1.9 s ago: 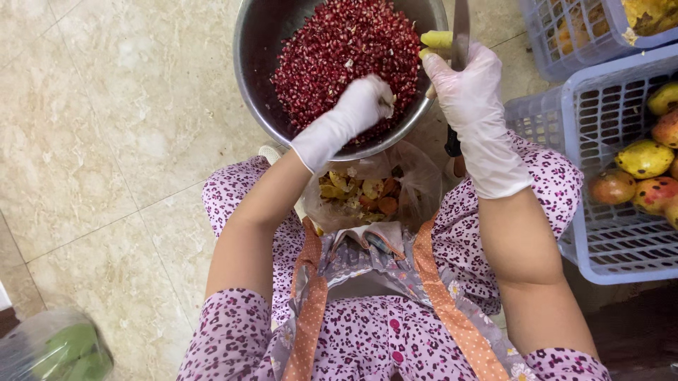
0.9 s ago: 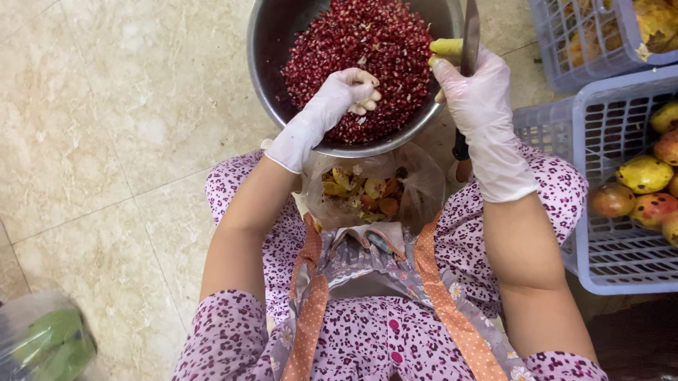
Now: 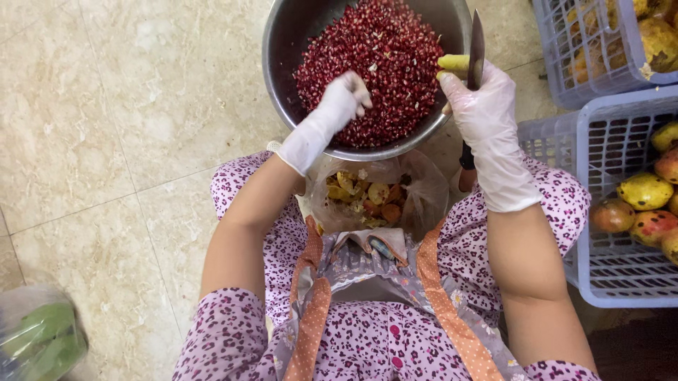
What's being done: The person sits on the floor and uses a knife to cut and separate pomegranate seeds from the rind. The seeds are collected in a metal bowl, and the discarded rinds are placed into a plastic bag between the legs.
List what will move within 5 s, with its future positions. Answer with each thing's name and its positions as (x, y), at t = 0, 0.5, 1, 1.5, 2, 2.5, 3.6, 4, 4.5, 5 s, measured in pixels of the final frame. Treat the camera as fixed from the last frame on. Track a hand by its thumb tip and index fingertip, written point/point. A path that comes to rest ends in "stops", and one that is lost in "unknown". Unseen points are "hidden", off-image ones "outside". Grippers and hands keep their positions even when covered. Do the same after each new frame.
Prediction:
black-handled knife: (472, 88) (479, 87) (467, 84) (548, 98) (630, 112) outside (414, 165) (420, 169) (423, 163) (416, 155)
orange-yellow pomegranate: (612, 216) (612, 216) (612, 216) (641, 192) (671, 167) outside (355, 109) (357, 108) (360, 109) (359, 117)
left hand: (365, 97)/(369, 96) (375, 55)/(374, 57) (384, 171)/(385, 169) (373, 193)/(372, 187) (427, 165)/(435, 163) (427, 141)/(435, 110) (346, 101)/(361, 85) (368, 121)/(356, 79) (370, 119)/(359, 84) (335, 87)/(377, 110)
right hand: (441, 76)/(444, 63) (444, 75)/(448, 61) (441, 77)/(440, 68) (642, 71)/(664, 63) (604, 190)/(603, 190) outside (387, 134)/(388, 103) (390, 130)/(389, 105) (392, 133)/(393, 102) (392, 145)/(386, 107)

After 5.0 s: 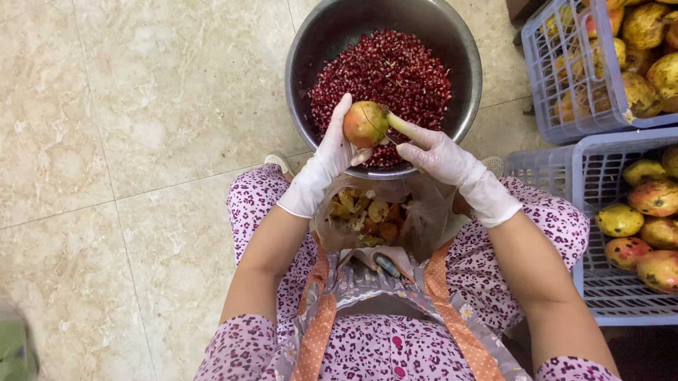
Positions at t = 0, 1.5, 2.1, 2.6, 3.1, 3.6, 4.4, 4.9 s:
orange-yellow pomegranate: (366, 124) (368, 119) (368, 121) (377, 117) (349, 120) (326, 123) stops
yellow pomegranate crown cap: hidden hidden hidden (404, 84) (378, 105) (377, 109) (373, 107) (379, 111)
left hand: (344, 94)/(382, 119) (375, 122)/(373, 97) (368, 110)/(376, 105) (382, 136)/(378, 93) (368, 101)/(367, 100) (373, 108)/(365, 105) stops
right hand: (398, 150)/(392, 116) (398, 148)/(396, 112) (391, 133)/(389, 105) (430, 107)/(405, 106) (407, 116)/(390, 125) (391, 130)/(392, 102) (403, 117)/(399, 103) (409, 112)/(404, 98)

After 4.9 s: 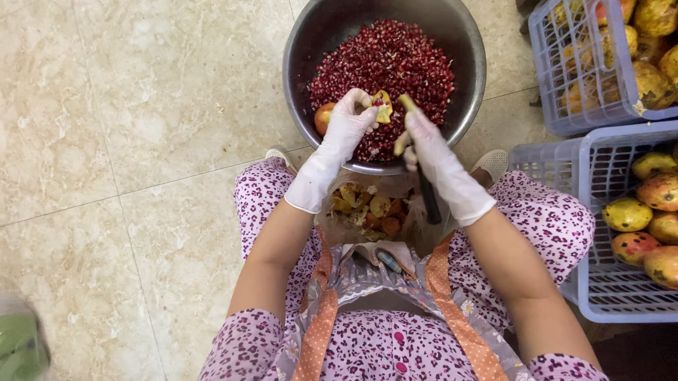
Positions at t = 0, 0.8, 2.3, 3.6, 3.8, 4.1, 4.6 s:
black-handled knife: (421, 166) (418, 166) (479, 143) (460, 147) (451, 154) (428, 174) (421, 178)
orange-yellow pomegranate: (327, 119) (327, 119) (327, 119) (331, 116) (340, 117) (364, 107) (377, 106)
left hand: (376, 108)/(368, 106) (378, 110)/(375, 111) (378, 130)/(380, 125) (354, 124)/(333, 111) (360, 135)/(343, 110) (373, 97)/(364, 88) (389, 92)/(381, 81)
right hand: (410, 109)/(406, 94) (408, 115)/(391, 114) (503, 87)/(472, 72) (467, 97)/(446, 85) (447, 103)/(433, 87) (409, 129)/(402, 110) (399, 139)/(391, 116)

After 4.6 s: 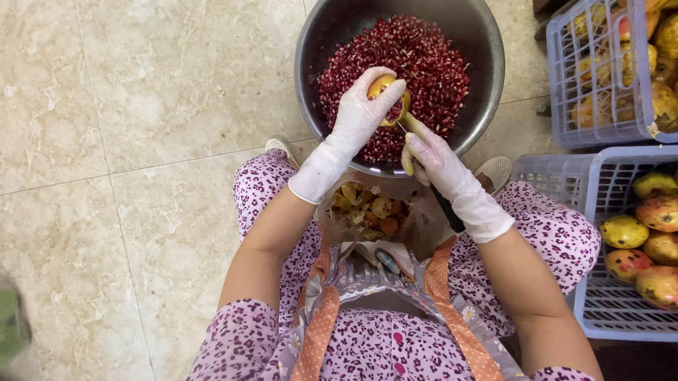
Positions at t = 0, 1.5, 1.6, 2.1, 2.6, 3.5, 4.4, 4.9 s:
black-handled knife: (429, 178) (421, 174) (423, 174) (427, 161) (431, 164) (433, 159) (430, 173) (434, 156)
left hand: (403, 87)/(395, 75) (398, 86)/(387, 70) (396, 84)/(385, 69) (373, 71)/(396, 88) (372, 66)/(394, 77) (377, 74)/(396, 86) (384, 77)/(383, 71) (387, 76)/(394, 80)
right hand: (410, 137)/(402, 112) (408, 129)/(406, 103) (408, 133)/(406, 103) (402, 139)/(421, 89) (399, 143)/(400, 106) (408, 134)/(415, 93) (414, 128)/(409, 96) (408, 135)/(419, 90)

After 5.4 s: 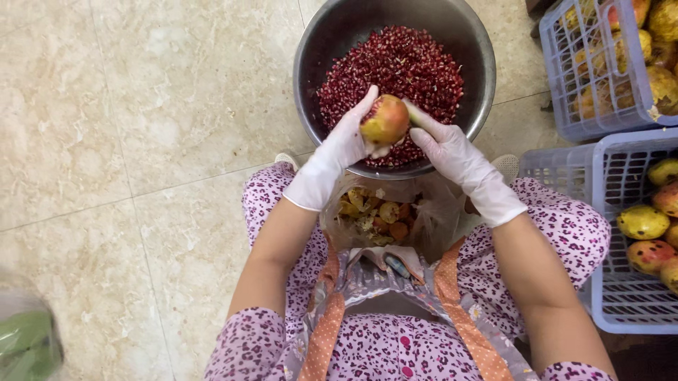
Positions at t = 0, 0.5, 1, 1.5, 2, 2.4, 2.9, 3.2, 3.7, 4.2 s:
black-handled knife: (427, 165) (427, 173) (426, 160) (420, 155) (427, 151) (429, 145) (425, 156) (415, 122) (454, 110) (409, 121)
orange-yellow pomegranate: (385, 120) (386, 100) (386, 106) (398, 112) (394, 115) (400, 119) (396, 111) (386, 113) (377, 92) (389, 92)
left hand: (369, 86)/(389, 104) (379, 89)/(376, 77) (370, 83)/(388, 90) (389, 89)/(388, 96) (387, 92)/(392, 100) (390, 96)/(393, 99) (365, 86)/(385, 93) (367, 85)/(376, 107) (382, 99)/(363, 80) (388, 93)/(382, 101)
right hand: (411, 135)/(406, 101) (404, 134)/(398, 103) (396, 140)/(406, 98) (409, 104)/(402, 104) (393, 101)/(407, 101) (404, 101)/(401, 110) (384, 130)/(391, 105) (397, 141)/(403, 92) (492, 75)/(449, 82) (402, 156)/(392, 124)

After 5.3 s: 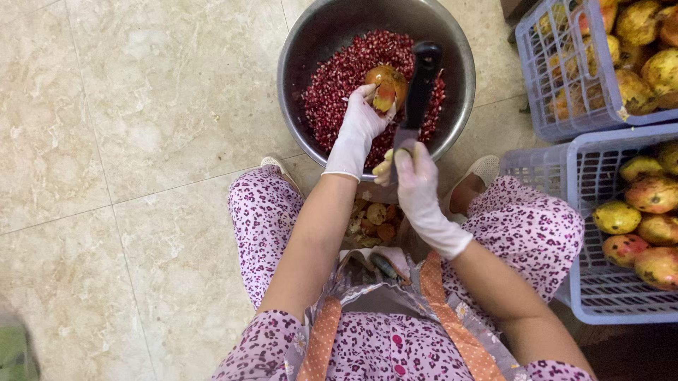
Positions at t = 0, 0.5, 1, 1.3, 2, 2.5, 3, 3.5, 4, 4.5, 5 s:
black-handled knife: (412, 119) (409, 115) (419, 115) (420, 112) (405, 111) (390, 122) (384, 127) (406, 114) (392, 111) stops
orange-yellow pomegranate: (385, 89) (386, 85) (389, 84) (391, 82) (382, 98) (368, 93) (367, 95) (365, 92) stops
left hand: (371, 84)/(381, 82) (372, 85)/(380, 81) (381, 103)/(388, 89) (383, 87)/(388, 96) (379, 95)/(380, 96) (363, 101)/(363, 81) (352, 84)/(361, 84) (356, 92)/(364, 85) (355, 86)/(366, 82) (355, 90)/(362, 84) (361, 87)/(367, 81)
right hand: (404, 150)/(395, 154) (402, 150)/(392, 155) (409, 146)/(397, 151) (415, 135)/(401, 143) (408, 136)/(394, 147) (394, 143)/(385, 157) (385, 154)/(378, 166) (401, 144)/(389, 153) (394, 151)/(385, 159) stops

